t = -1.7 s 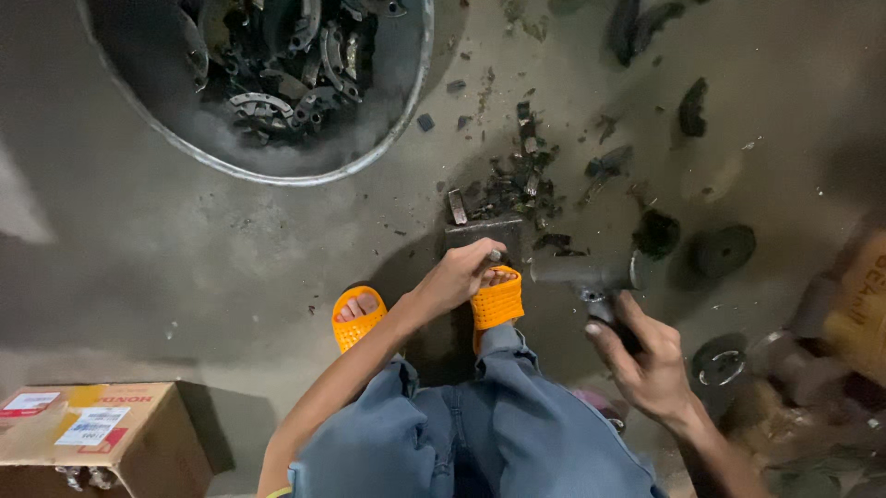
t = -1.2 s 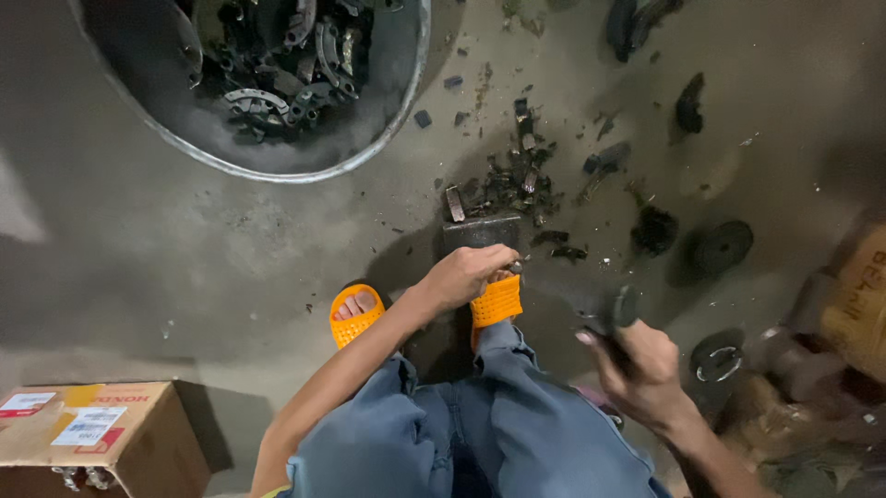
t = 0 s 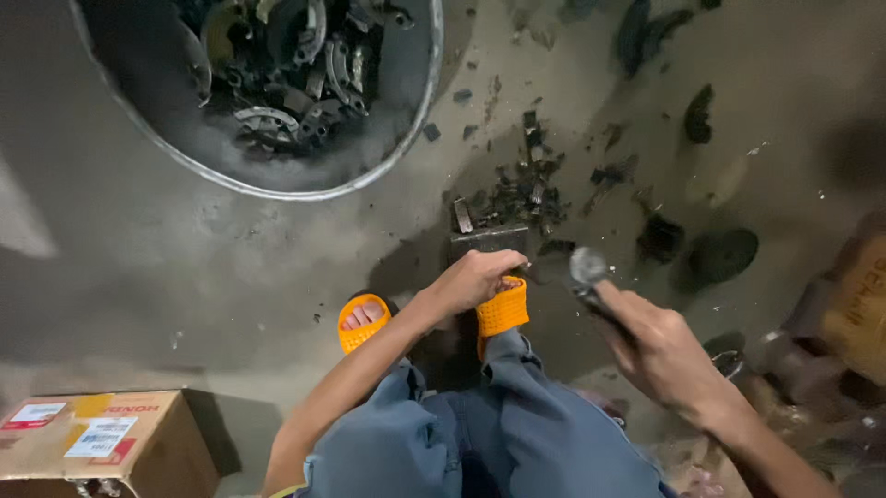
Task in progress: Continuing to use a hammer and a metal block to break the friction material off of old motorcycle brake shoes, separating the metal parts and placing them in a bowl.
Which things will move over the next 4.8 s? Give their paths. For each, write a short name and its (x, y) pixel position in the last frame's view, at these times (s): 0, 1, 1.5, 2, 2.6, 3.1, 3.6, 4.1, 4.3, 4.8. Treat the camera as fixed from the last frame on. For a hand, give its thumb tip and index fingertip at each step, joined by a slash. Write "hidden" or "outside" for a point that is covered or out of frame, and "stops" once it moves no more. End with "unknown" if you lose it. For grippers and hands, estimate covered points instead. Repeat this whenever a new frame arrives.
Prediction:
metal hammer: (587, 274) (555, 236) (594, 243) (594, 246) (585, 261) (607, 286) (529, 266) (559, 263) (548, 264) (564, 276)
steel chisel: (523, 266) (511, 244) (512, 250) (460, 241) (504, 268) (517, 275) (495, 269) (473, 263) (477, 265) (486, 269)
left hand: (512, 279)/(520, 277) (518, 289)/(516, 261) (510, 287)/(516, 258) (473, 256)/(476, 246) (501, 284)/(509, 275) (497, 281)/(514, 277) (506, 288)/(509, 268) (483, 272)/(489, 269) (485, 277)/(492, 274) (488, 287)/(493, 272)
right hand: (602, 325)/(588, 306) (578, 300)/(569, 247) (612, 305)/(620, 269) (603, 314)/(616, 263) (596, 325)/(598, 292) (609, 343)/(623, 348) (562, 311)/(541, 270) (577, 312)/(581, 274) (569, 318)/(566, 280) (576, 341)/(590, 318)

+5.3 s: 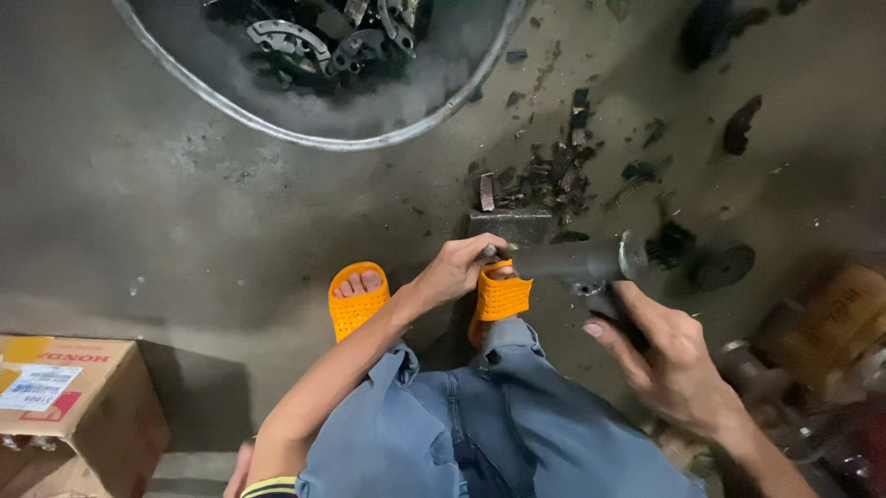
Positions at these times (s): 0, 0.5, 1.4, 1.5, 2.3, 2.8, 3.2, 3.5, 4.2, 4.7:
metal hammer: (584, 266) (499, 202) (549, 222) (536, 244) (661, 276) (647, 268) (668, 305) (650, 286) (598, 300) (664, 349)
steel chisel: (490, 252) (495, 247) (504, 241) (508, 241) (534, 246) (542, 248) (545, 254) hidden hidden hidden
left hand: (497, 263)/(505, 256) (489, 256)/(490, 262) (499, 258)/(509, 255) (496, 257)/(508, 252) (536, 257)/(543, 256) (545, 263)/(553, 262) (544, 276)/(547, 268) (527, 262)/(525, 266) (528, 270)/(537, 269) (509, 269)/(531, 260)
right hand: (593, 339)/(608, 293) (546, 278)/(523, 205) (577, 280)/(579, 255) (580, 292)/(555, 249) (651, 338)/(659, 306) (648, 326)/(656, 291) (665, 359)/(683, 370) (661, 343)/(666, 333) (629, 342)/(615, 303) (662, 390)/(671, 366)

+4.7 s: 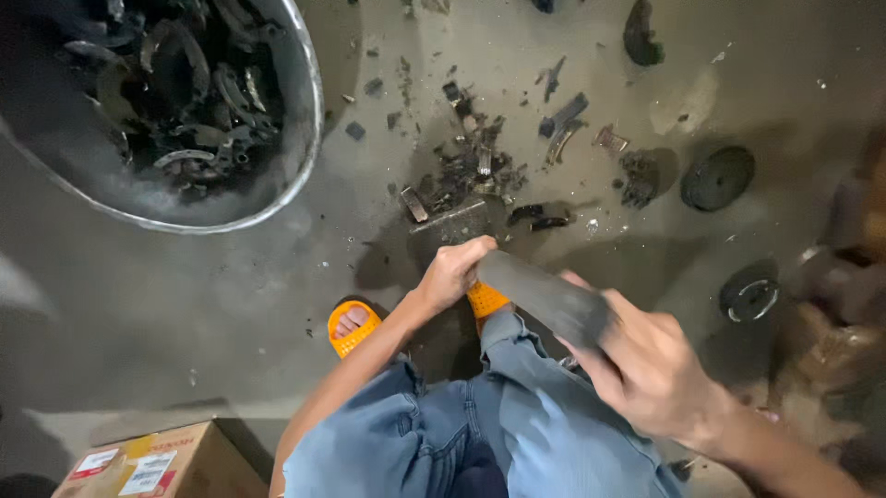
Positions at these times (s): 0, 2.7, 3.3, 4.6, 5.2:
metal hammer: (551, 302) hidden (593, 344) (539, 150) (517, 172)
steel chisel: hidden hidden (333, 223) (456, 208) (458, 214)
left hand: (478, 270)/(491, 255) (474, 168)/(466, 165) (336, 238)/(336, 229) (471, 216)/(471, 210) (469, 219)/(473, 212)
right hand: (564, 342)/(560, 316) outside (564, 387)/(587, 360) (561, 212)/(558, 160) (545, 233)/(538, 179)

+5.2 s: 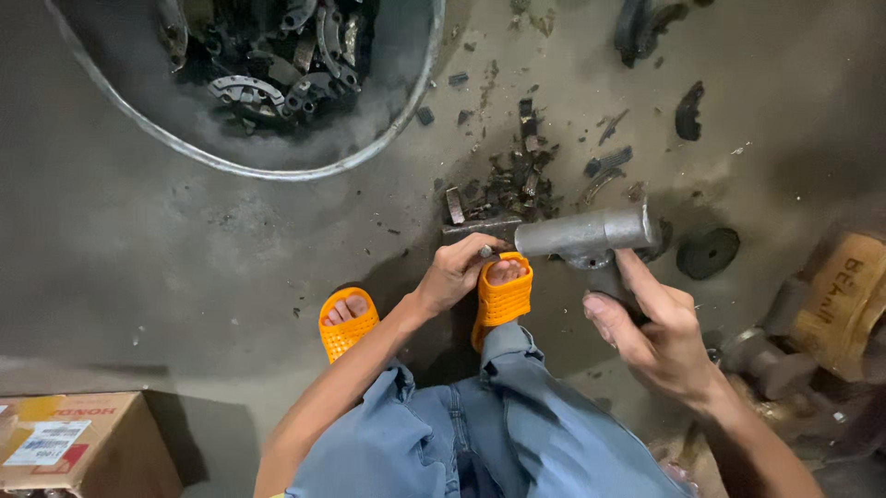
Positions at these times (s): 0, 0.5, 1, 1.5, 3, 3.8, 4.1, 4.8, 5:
metal hammer: (587, 238) (514, 256) (622, 329) (544, 250) (548, 268) (664, 281) (648, 259) (598, 252) (646, 237)
steel chisel: (486, 252) (495, 258) (504, 264) hidden hidden (506, 209) (531, 234) (523, 230) (521, 229)
left hand: (496, 259)/(503, 255) (489, 271)/(507, 260) (486, 265)/(508, 260) (497, 271)/(512, 264) (500, 273)/(517, 262) (505, 236)/(505, 230) (510, 245)/(520, 248) (522, 262)/(536, 253) (520, 249)/(525, 250)
right hand: (601, 305)/(609, 252) (562, 313)/(551, 270) (596, 334)/(600, 296) (571, 300)/(558, 255) (596, 329)/(597, 306) (657, 339)/(665, 331) (651, 319)/(661, 298) (630, 301)/(637, 303) (650, 303)/(663, 268)

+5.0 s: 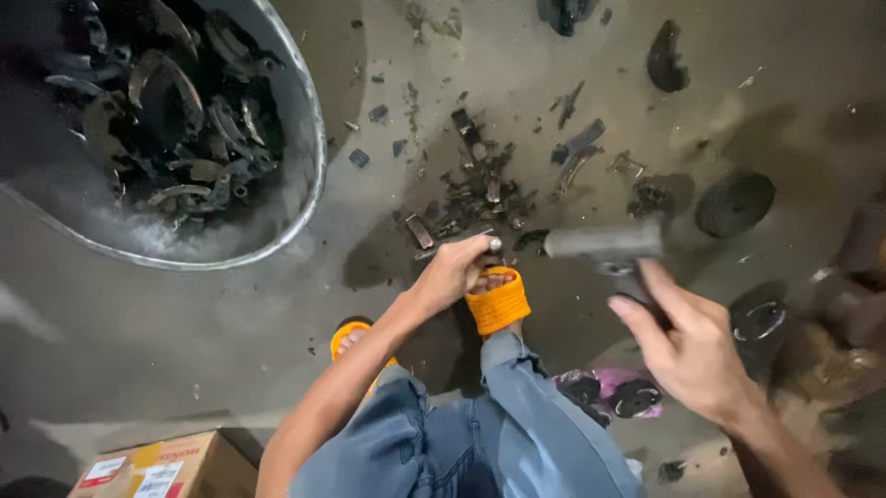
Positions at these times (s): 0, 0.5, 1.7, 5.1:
metal hammer: (606, 246) (569, 249) (612, 252) (489, 287)
steel chisel: (494, 245) (505, 248) (497, 256) (398, 202)
left hand: (497, 266)/(502, 266) (497, 271)/(505, 259) (493, 284)/(497, 264) (490, 307)/(484, 308)
right hand: (620, 320)/(631, 278) (594, 314)/(596, 263) (617, 313)/(616, 302) (494, 318)/(492, 288)

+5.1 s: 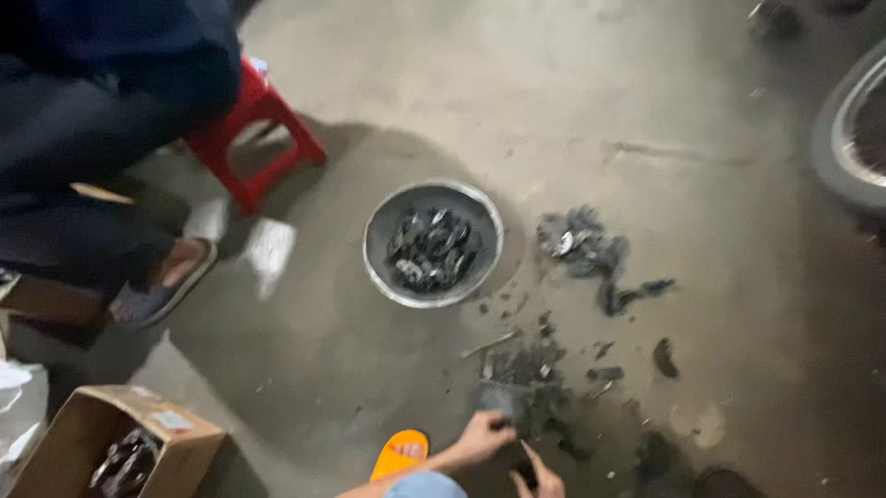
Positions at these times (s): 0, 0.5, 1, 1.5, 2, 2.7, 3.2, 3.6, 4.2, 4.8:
metal hammer: (515, 450) outside outside outside outside outside outside outside outside (582, 455)
steel chisel: (490, 344) (490, 344) (490, 344) (490, 344) (490, 344) (490, 344) (490, 344) (508, 324) (478, 336) (514, 376)
curved dark brake shoe: hidden hidden (422, 242) (489, 400) (485, 410) (512, 410) (508, 409) (508, 409) (508, 409) hidden
left hand: (516, 439)/(511, 441) (400, 249)/(382, 229) (422, 251)/(414, 241) (493, 411)/(497, 396) (473, 419)/(483, 406) (504, 410)/(508, 400) (481, 352)/(480, 345) (504, 349)/(507, 352) (479, 346)/(484, 341) (512, 397)/(512, 393)

